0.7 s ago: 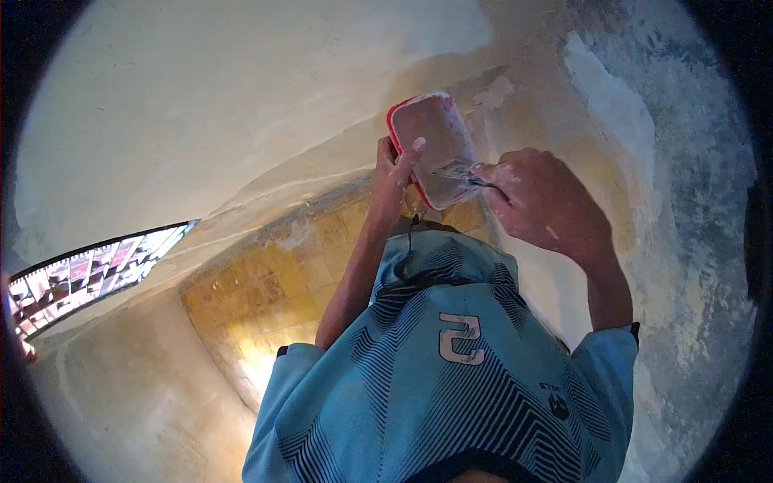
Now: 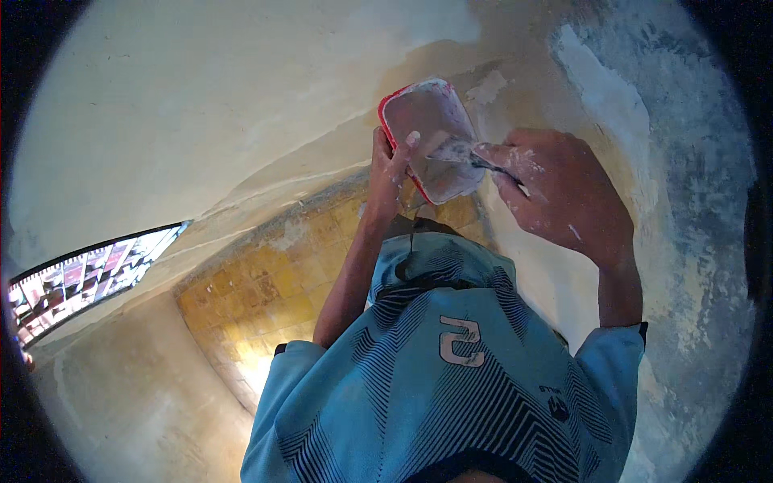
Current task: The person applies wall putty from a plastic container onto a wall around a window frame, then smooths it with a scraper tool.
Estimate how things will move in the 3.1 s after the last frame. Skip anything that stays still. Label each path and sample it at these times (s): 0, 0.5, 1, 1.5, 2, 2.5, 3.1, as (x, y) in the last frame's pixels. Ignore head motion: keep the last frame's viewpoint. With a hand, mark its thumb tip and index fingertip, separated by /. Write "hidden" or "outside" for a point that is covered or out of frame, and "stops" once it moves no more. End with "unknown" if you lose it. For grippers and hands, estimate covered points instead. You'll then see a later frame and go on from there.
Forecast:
red plastic putty container: (431, 141) (437, 128) (440, 118) (438, 121) (424, 99) stops
putty scraper with green-black handle: (476, 159) (472, 116) (472, 112) (490, 141) (497, 167) (513, 188) (510, 160)
left hand: (410, 134)/(403, 122) (424, 123)/(404, 102) (429, 118)/(414, 94) (421, 118)/(409, 94) (400, 91)/(396, 86) (394, 94)/(396, 98) (405, 90)/(406, 102)
right hand: (507, 178)/(494, 154) (489, 157)/(485, 124) (473, 151)/(479, 115) (509, 181)/(498, 150) (518, 206)/(510, 171) (536, 232)/(527, 196) (547, 185)/(527, 168)

